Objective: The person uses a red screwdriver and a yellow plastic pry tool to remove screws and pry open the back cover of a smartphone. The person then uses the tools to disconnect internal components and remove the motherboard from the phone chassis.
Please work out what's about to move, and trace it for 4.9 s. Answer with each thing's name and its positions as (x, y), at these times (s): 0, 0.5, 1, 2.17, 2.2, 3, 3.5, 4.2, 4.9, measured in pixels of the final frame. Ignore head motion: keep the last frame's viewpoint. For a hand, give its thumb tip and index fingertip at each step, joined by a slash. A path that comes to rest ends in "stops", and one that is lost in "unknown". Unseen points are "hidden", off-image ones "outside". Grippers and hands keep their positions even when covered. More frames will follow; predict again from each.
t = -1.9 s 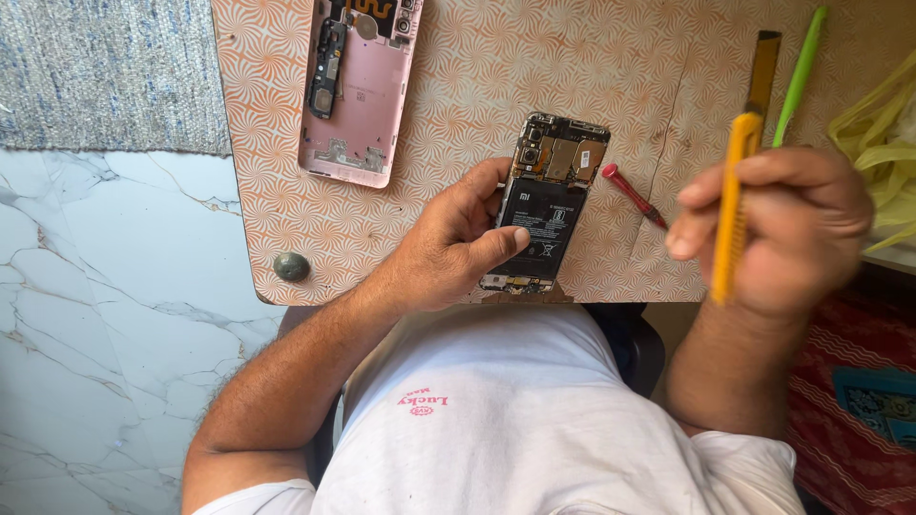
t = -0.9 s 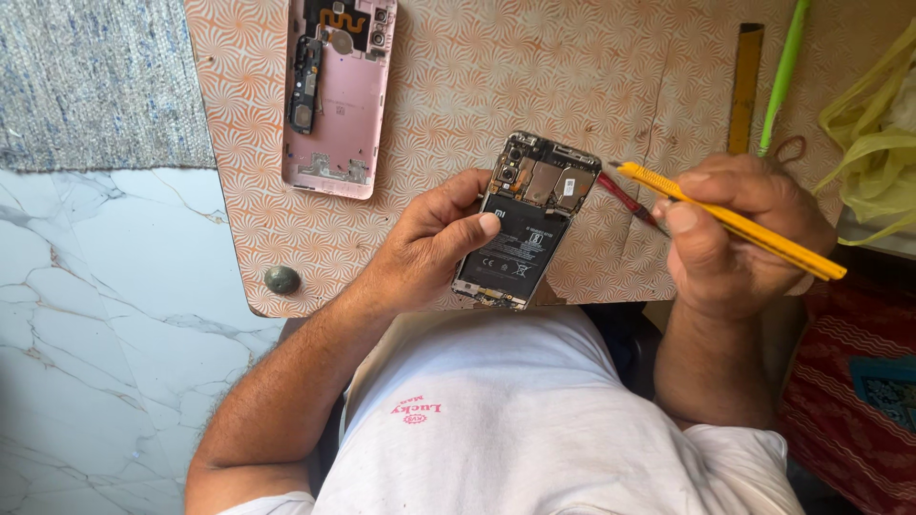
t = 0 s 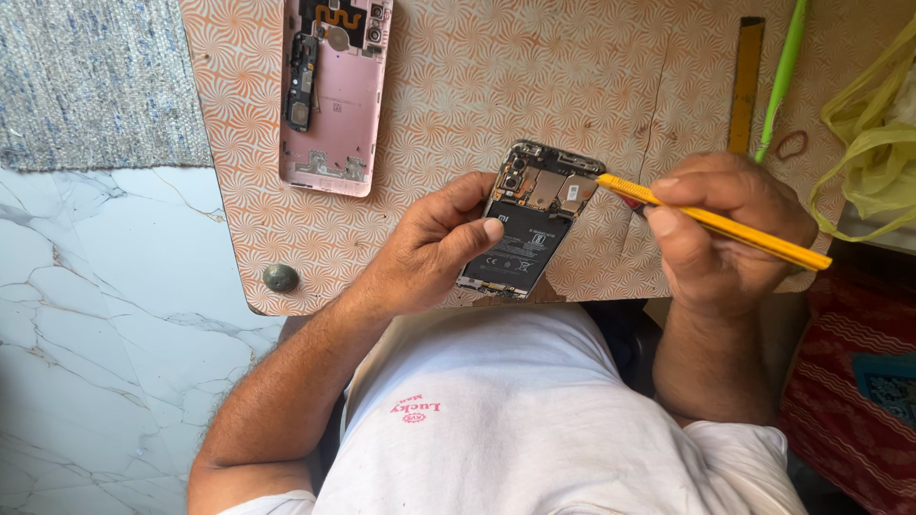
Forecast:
opened smartphone chassis: (531, 219) (536, 210) (530, 204) (532, 204) (532, 204) (533, 201) stops
yellow utility knife: (711, 220) (630, 224) (605, 234) (593, 230) (593, 230) (594, 234) (587, 236) (601, 216) (606, 200)
left hand: (496, 228)/(522, 192) (509, 225)/(528, 172) (502, 215)/(519, 161) (504, 219)/(520, 162) (505, 219)/(520, 161) (508, 221)/(522, 159) (510, 223)/(519, 149) stops
right hand: (666, 208)/(680, 190) (596, 209)/(611, 199) (578, 222)/(596, 203) (565, 214)/(582, 198) (565, 214)/(582, 198) (569, 223)/(588, 209) (561, 224)/(587, 208) (579, 210)/(593, 197) (595, 197)/(602, 183)

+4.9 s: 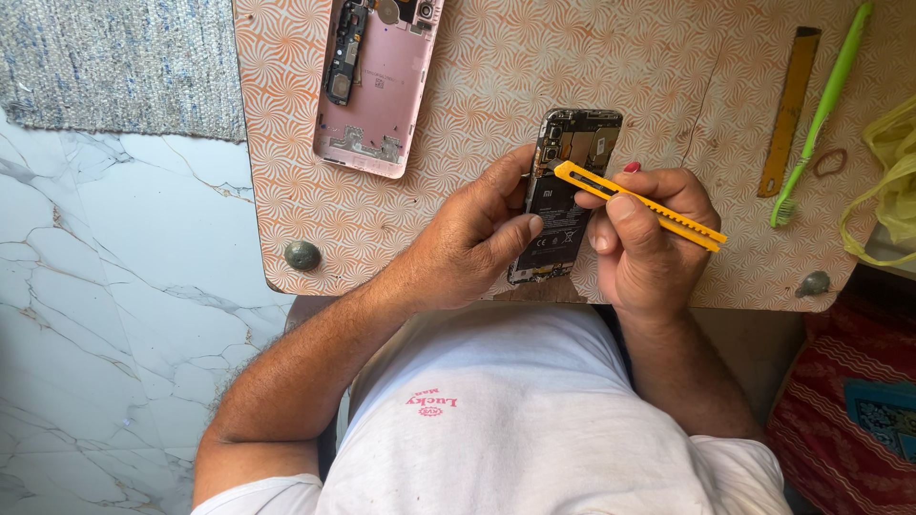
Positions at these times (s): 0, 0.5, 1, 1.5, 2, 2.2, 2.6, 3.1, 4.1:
opened smartphone chassis: (565, 195) (567, 197) (566, 198) (565, 198) (565, 198) (565, 199) (550, 219) stops
yellow utility knife: (637, 205) (638, 201) (641, 205) (636, 217) (632, 219) (630, 220) (706, 246) (705, 215) (739, 157)
left hand: (534, 224)/(554, 146) (534, 224)/(556, 147) (532, 224)/(553, 151) (531, 225)/(553, 149) (533, 227)/(556, 151) (533, 226)/(556, 153) (501, 231)/(543, 171) (499, 234)/(543, 173) (500, 229)/(543, 164)
right hand: (626, 200)/(634, 186) (630, 198)/(633, 188) (631, 203)/(634, 194) (618, 212)/(629, 196) (613, 216)/(624, 199) (611, 216)/(620, 203) (695, 245)/(711, 225) (676, 213)/(704, 190) (715, 161)/(724, 141)

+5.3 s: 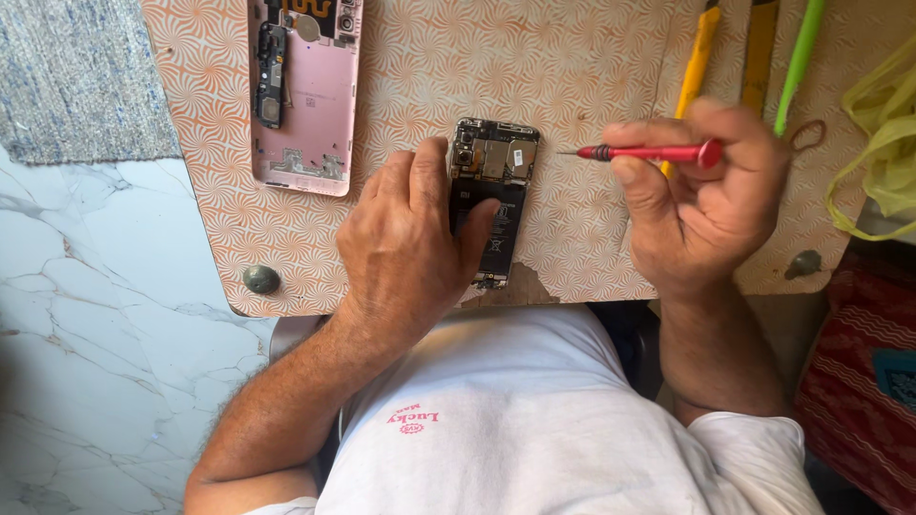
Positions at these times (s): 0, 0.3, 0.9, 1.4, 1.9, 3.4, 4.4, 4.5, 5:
red precision screwdriver: (646, 153) (633, 142) (613, 135) (580, 142) (559, 137) (564, 147) (568, 142) (566, 144) (575, 141)
left hand: (492, 207)/(439, 141) (481, 249)/(450, 181) (477, 256)/(459, 205) (476, 256)/(458, 202) (476, 254)/(458, 206) (476, 250)/(455, 208) (474, 251)/(456, 211) (475, 250)/(455, 209) (478, 274)/(456, 205)
right hand: (625, 163)/(702, 107) (626, 157)/(723, 121) (612, 154)/(696, 125) (592, 166)/(634, 144) (595, 177)/(610, 148) (595, 176)/(602, 164) (590, 176)/(606, 154) (591, 175)/(607, 153) (599, 169)/(618, 150)

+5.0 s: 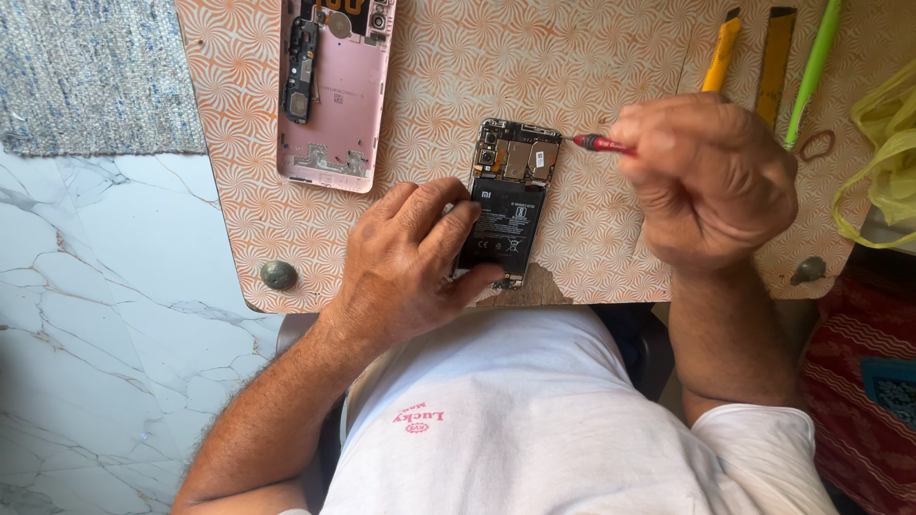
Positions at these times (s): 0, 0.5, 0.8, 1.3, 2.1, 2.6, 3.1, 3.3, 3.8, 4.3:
red precision screwdriver: (608, 145) (589, 128) (591, 123) (594, 126) (656, 118) (670, 131) (641, 106) (651, 107) (650, 140) (684, 102)
left hand: (493, 275)/(475, 206) (489, 282)/(482, 212) (489, 283)/(481, 212) (490, 284)/(482, 214) (489, 208)/(480, 181) (548, 168)/(534, 133) (504, 186)/(495, 147) (509, 180)/(497, 145) (550, 163)/(537, 141) (352, 116)/(357, 105)
right hand: (621, 174)/(642, 155) (587, 159)/(604, 138) (598, 146)/(614, 126) (602, 140)/(611, 119) (660, 128)/(704, 90) (676, 134)/(747, 98) (636, 109)/(680, 76) (651, 111)/(701, 79) (664, 144)/(735, 104) (704, 102)/(783, 54)

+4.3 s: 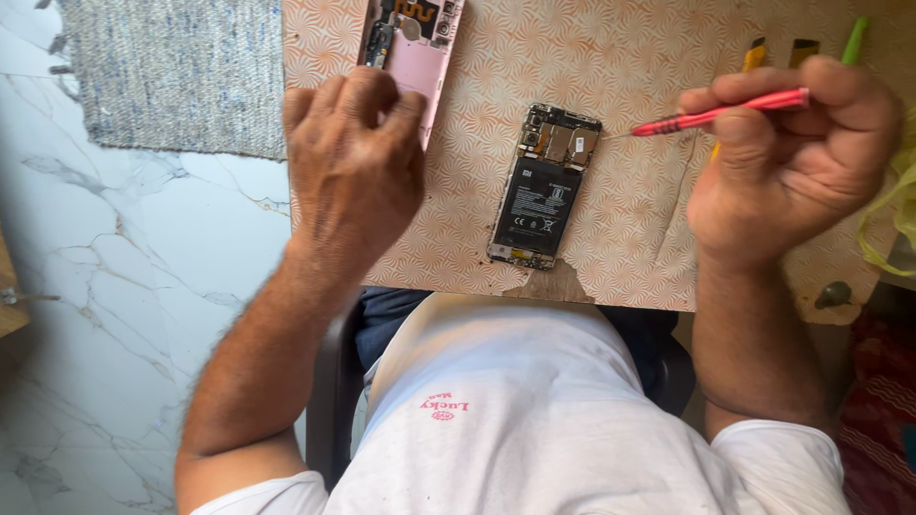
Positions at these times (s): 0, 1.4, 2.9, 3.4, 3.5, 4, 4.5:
red precision screwdriver: (713, 114) (605, 96) (571, 98) stops
left hand: (408, 112)/(414, 103) (532, 216)/(526, 165) stops
right hand: (731, 114)/(806, 72) (608, 111)/(676, 72) (575, 110)/(597, 92) (574, 123)/(591, 102) (573, 131)/(590, 110) (582, 114)/(593, 96) (572, 117)/(590, 95)

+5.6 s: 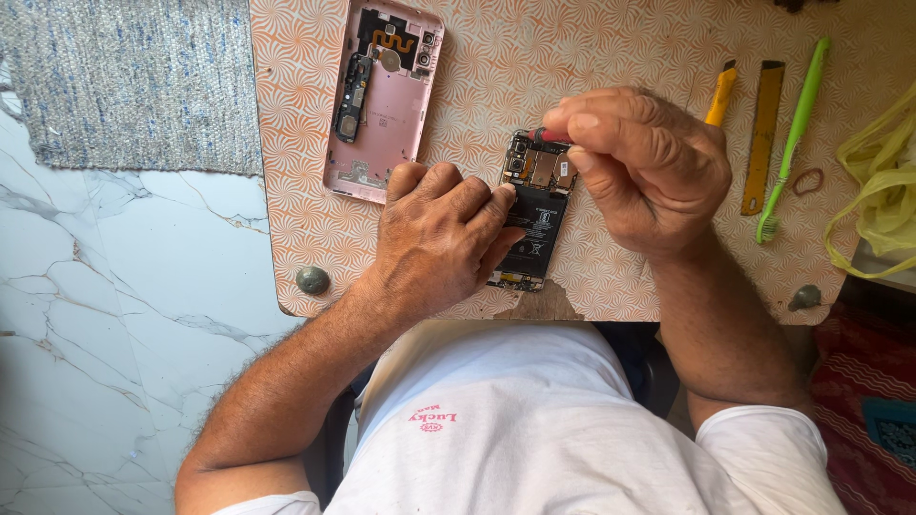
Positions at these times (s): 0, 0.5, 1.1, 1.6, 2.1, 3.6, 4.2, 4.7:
red precision screwdriver: (551, 136) (548, 140) (553, 132) (556, 140) (558, 131) (667, 169) (620, 155) (629, 191)
left hand: (521, 235)/(509, 191) (518, 234)/(509, 189) (519, 234)/(509, 189) (520, 235)/(510, 189) (519, 235)/(509, 189) (415, 146)/(408, 135) (522, 267)/(516, 219) (522, 262)/(517, 218)
right hand: (563, 156)/(572, 135) (559, 152)/(571, 137) (561, 152)/(567, 133) (552, 168)/(569, 132) (569, 137)/(578, 116) (684, 181)/(728, 139) (636, 177)/(678, 139) (640, 202)/(669, 188)

